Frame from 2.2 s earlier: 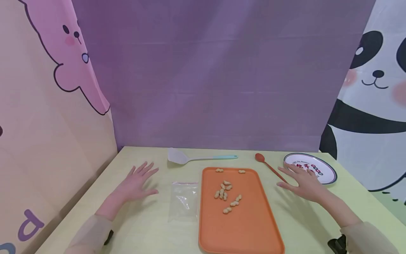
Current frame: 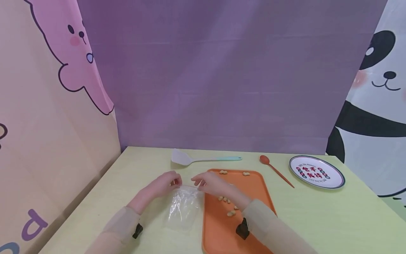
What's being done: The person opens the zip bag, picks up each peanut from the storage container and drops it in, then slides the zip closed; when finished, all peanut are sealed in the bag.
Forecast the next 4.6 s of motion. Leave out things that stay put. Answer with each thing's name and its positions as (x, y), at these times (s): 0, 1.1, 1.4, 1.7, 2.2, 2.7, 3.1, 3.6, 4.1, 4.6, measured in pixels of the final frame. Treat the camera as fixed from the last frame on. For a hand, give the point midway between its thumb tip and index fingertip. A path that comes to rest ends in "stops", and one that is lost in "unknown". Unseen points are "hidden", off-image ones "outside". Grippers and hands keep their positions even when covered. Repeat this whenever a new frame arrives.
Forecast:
clear zip bag: (183, 207) (188, 193) (188, 193) (189, 193) (191, 189) (192, 189) (192, 189) (191, 189) (194, 186) (193, 185)
left hand: (189, 184) (202, 175) (203, 176) (203, 177) (200, 177) (197, 180) (196, 179) (191, 178) (203, 171) (206, 176)

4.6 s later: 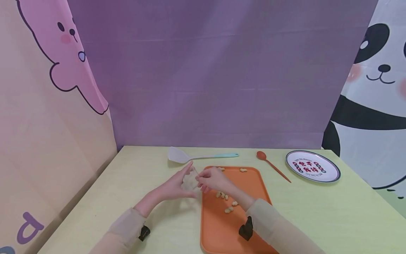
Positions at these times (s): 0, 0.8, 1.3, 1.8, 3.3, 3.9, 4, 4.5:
peanut in shell: (244, 170) (244, 170) hidden hidden (244, 175) (245, 176) (246, 176) (234, 173)
right hand: (204, 177) (207, 177) (220, 174) (239, 168) (250, 173) (252, 175) (252, 174) (240, 172)

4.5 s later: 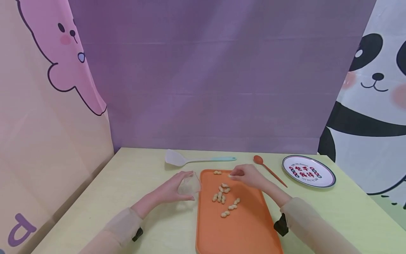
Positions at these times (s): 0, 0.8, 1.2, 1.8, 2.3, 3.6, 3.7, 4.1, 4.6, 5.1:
peanut in shell: (231, 176) (200, 185) hidden hidden hidden hidden hidden hidden hidden hidden
peanut in shell: (237, 201) (237, 201) (237, 201) (237, 201) (237, 201) (237, 202) (237, 201) (235, 195) (219, 187) (199, 186)
right hand: (237, 176) (208, 184) (205, 184) (214, 183) (234, 192) (245, 199) (246, 199) (243, 194) (228, 186) (210, 186)

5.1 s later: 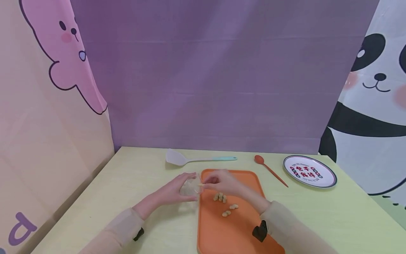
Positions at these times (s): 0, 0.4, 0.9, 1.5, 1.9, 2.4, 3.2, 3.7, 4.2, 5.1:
peanut in shell: (233, 207) (233, 207) (233, 207) (233, 207) (233, 207) (233, 207) (234, 209) (235, 208) (231, 196) (201, 185)
right hand: (211, 185) (207, 184) (207, 184) (214, 185) (228, 192) (236, 199) (242, 206) (243, 205) (238, 196) (211, 186)

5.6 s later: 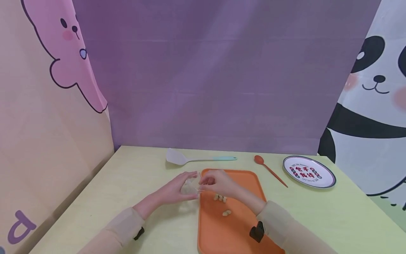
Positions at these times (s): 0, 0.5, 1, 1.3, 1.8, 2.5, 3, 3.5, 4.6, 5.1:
peanut in shell: (226, 213) (226, 213) (226, 213) (226, 213) (226, 213) (226, 213) (227, 218) (228, 216) (211, 193) (202, 187)
right hand: (207, 185) (208, 185) (212, 187) (220, 194) (230, 205) (232, 210) (235, 215) (235, 213) (219, 193) (211, 185)

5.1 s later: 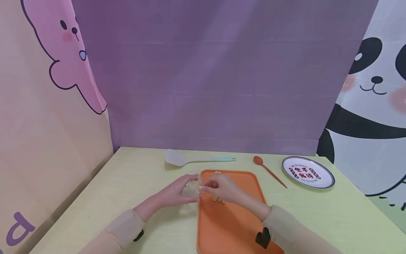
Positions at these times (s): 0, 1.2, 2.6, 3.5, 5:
peanut in shell: hidden hidden (225, 186) (224, 185) (202, 188)
right hand: (210, 186) (216, 176) (232, 183) (231, 183) (211, 186)

